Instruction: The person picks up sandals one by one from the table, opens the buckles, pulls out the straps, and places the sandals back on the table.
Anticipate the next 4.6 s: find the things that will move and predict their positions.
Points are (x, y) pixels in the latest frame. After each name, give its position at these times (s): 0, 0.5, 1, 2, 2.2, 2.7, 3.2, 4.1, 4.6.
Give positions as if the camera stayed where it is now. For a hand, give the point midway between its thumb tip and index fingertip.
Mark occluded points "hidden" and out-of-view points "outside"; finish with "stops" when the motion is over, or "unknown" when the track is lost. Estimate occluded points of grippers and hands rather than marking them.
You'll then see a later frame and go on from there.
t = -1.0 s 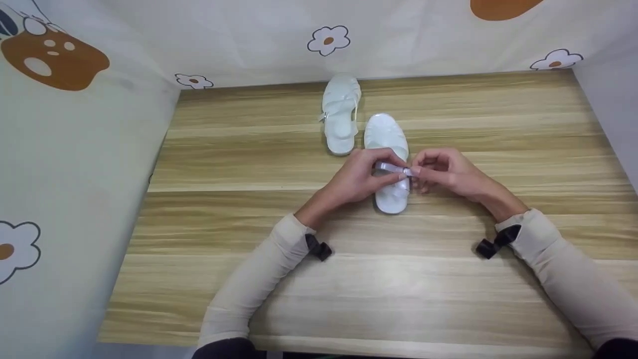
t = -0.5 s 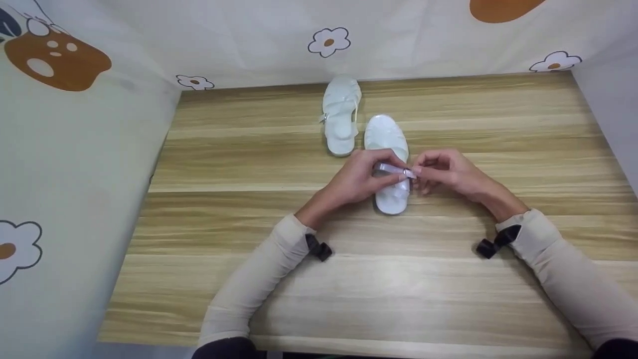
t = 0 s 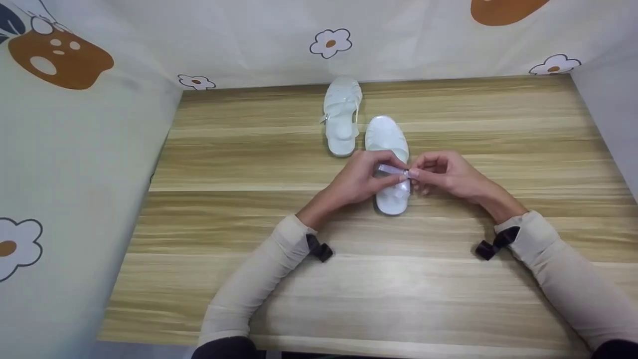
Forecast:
white sandal with buckle strap: (389, 165) (389, 165) (389, 165) (388, 165) (388, 165) (389, 164) (389, 164) (392, 158) (395, 141)
left hand: (402, 177) (401, 177) (403, 176) (398, 172) (397, 169) (392, 164) (383, 169) (385, 160) (389, 148)
right hand: (408, 180) (408, 182) (409, 181) (405, 177) (406, 178) (405, 178) (404, 176) (402, 165) (403, 152)

